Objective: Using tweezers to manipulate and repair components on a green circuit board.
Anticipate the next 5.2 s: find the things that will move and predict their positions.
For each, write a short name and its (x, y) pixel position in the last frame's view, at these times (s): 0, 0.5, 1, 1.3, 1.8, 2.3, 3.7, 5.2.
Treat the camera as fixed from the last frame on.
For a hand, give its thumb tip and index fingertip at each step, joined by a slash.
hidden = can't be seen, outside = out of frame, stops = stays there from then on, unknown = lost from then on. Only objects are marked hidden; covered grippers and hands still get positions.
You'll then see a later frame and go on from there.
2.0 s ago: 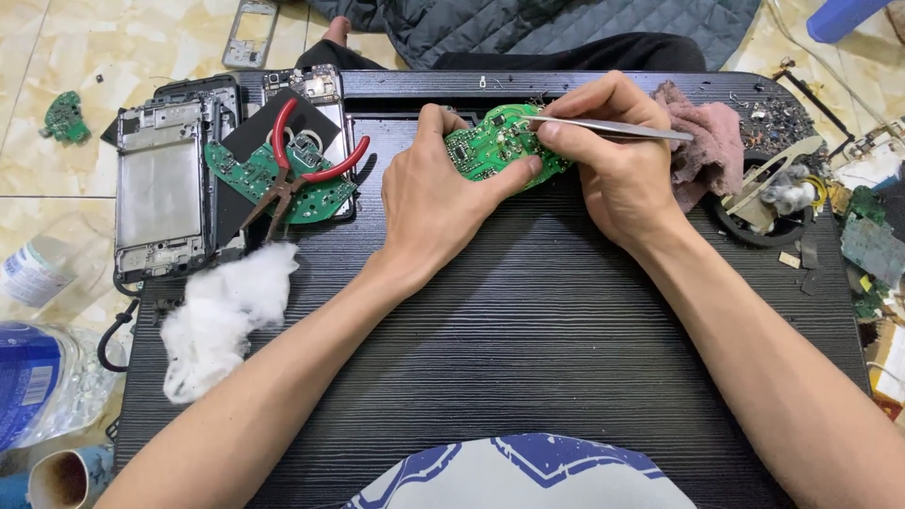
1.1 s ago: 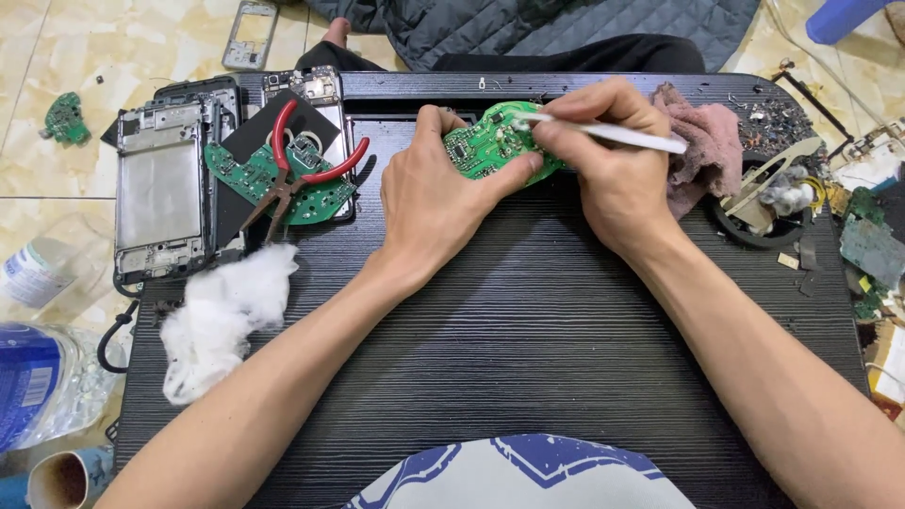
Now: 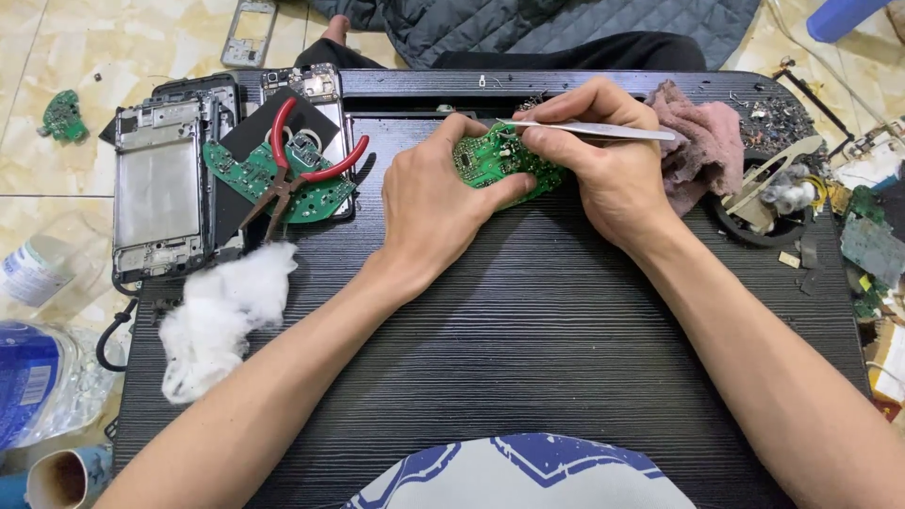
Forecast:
semicircular green circuit board: (502, 158) (503, 158) (509, 152) (517, 160) (478, 115) (452, 126) (454, 138) (456, 132)
metal tweezers: (591, 129) (589, 128) (608, 122) (604, 124) (617, 124) (603, 123) (570, 165) (596, 127)
left hand: (530, 183)/(481, 142) (529, 183)/(478, 140) (534, 175)/(475, 137) (547, 191)/(475, 145) (481, 138)/(427, 74) (456, 121)/(437, 92) (458, 132)/(432, 122) (456, 123)/(436, 112)
right hand: (532, 140)/(545, 122) (526, 138)/(542, 122) (553, 129)/(566, 115) (550, 125)/(570, 112) (575, 115)/(582, 112) (559, 122)/(559, 111) (515, 153)/(528, 144) (544, 132)/(554, 111)

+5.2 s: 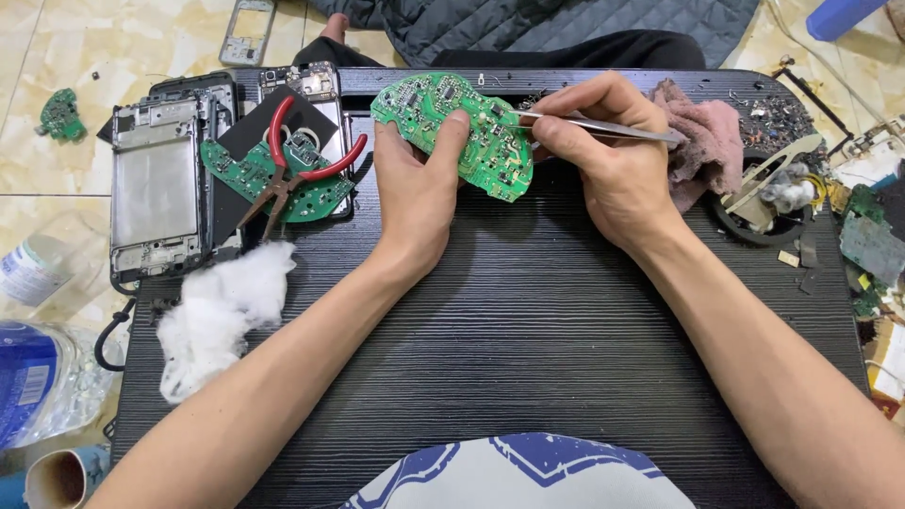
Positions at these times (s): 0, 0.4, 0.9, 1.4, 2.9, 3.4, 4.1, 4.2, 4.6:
left hand: (457, 121)/(437, 110) (458, 120)/(432, 103) (454, 117)/(441, 109) (461, 127)/(458, 110) (477, 130)/(480, 114) stops

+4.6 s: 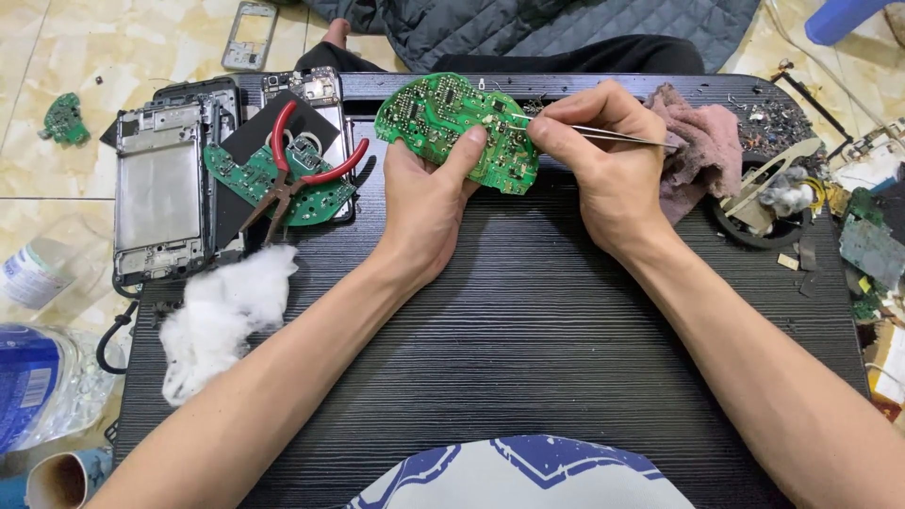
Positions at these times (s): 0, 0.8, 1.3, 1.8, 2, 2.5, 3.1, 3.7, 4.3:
metal tweezers: (594, 133) (590, 136) (591, 141) (587, 144) (591, 143) (589, 144) (588, 153) (602, 122) (599, 129)
left hand: (479, 136)/(483, 120) (477, 135)/(477, 121) (475, 134)/(476, 122) (476, 136)/(480, 127) (474, 135)/(476, 121) (474, 133)/(472, 119) (467, 126)/(474, 120) (457, 118)/(454, 106) (469, 127)/(457, 106)

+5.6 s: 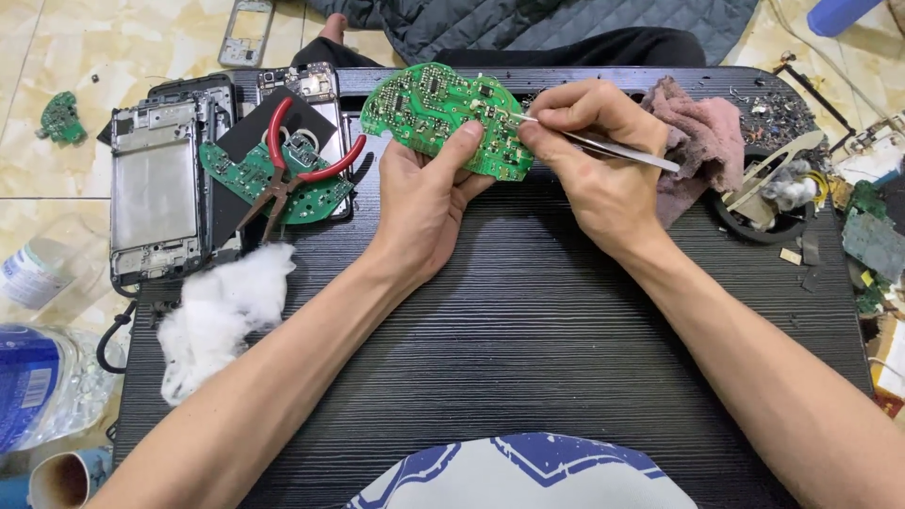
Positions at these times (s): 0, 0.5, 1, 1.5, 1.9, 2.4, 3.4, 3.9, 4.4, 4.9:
metal tweezers: (597, 143) (591, 147) (594, 129) (593, 141) (601, 139) (599, 132) (614, 121) (599, 128) (601, 125) (605, 115)
left hand: (471, 130)/(476, 120) (471, 132)/(478, 123) (472, 130)/(480, 118) (473, 131)/(479, 120) (472, 127)/(478, 120) (472, 127)/(480, 118) (456, 119)/(466, 115) stops
right hand: (524, 135)/(552, 136) (520, 139)/(547, 140) (537, 128)/(555, 120) (529, 132)/(551, 137) (531, 131)/(550, 141) (531, 126)/(550, 133) (560, 116)/(567, 105) (543, 133)/(551, 114) (544, 129)/(551, 113) (555, 115)/(570, 101)

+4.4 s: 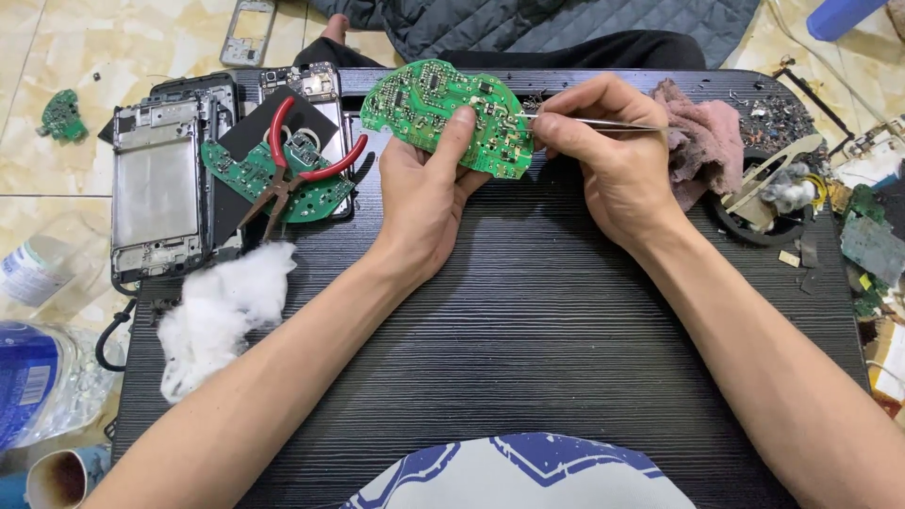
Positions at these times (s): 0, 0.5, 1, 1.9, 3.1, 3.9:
right hand: (545, 128)/(552, 112) (557, 114)/(572, 100) (538, 137)/(549, 118) (534, 137)/(544, 119) (550, 140)/(553, 126) (547, 141)/(553, 126)

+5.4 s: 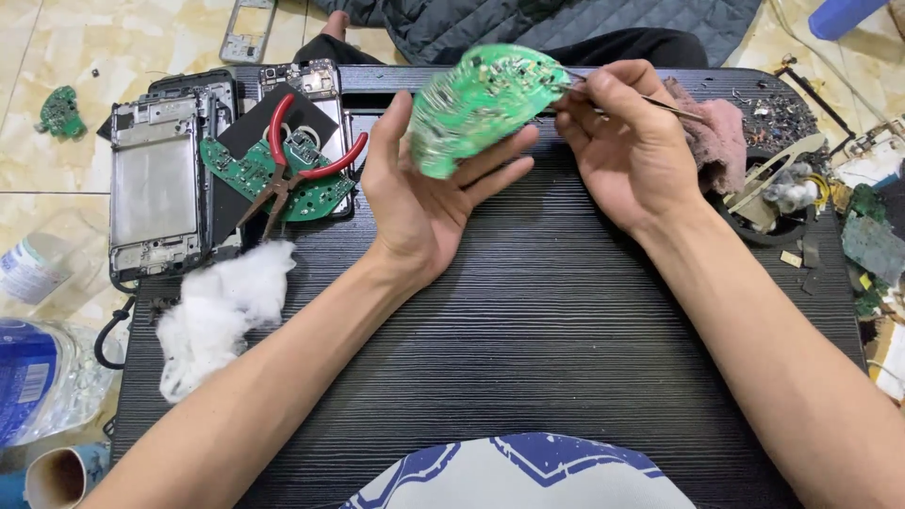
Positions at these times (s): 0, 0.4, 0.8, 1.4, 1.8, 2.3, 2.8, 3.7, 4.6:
semicircular green circuit board: (485, 106) (498, 170) (492, 181) (486, 180) (489, 182) (492, 179) (493, 182) (449, 152) (475, 167)
metal tweezers: (635, 98) (621, 110) (616, 117) (601, 122) (606, 117) (608, 118) (605, 118) (548, 123) (565, 127)
left hand: (399, 102)/(488, 85) (480, 166)/(488, 112) (507, 165)/(500, 127) (498, 147)/(490, 124) (499, 145)/(498, 122) (505, 150)/(491, 118) (508, 154)/(493, 121) (464, 127)/(430, 104) (490, 141)/(471, 92)
right hand: (603, 84)/(612, 82) (580, 104)/(591, 104) (568, 114)/(580, 111) (546, 126)/(563, 108) (554, 124)/(576, 106) (559, 123)/(579, 109) (561, 125)/(581, 111) (626, 111)/(513, 104) (539, 129)/(543, 114)

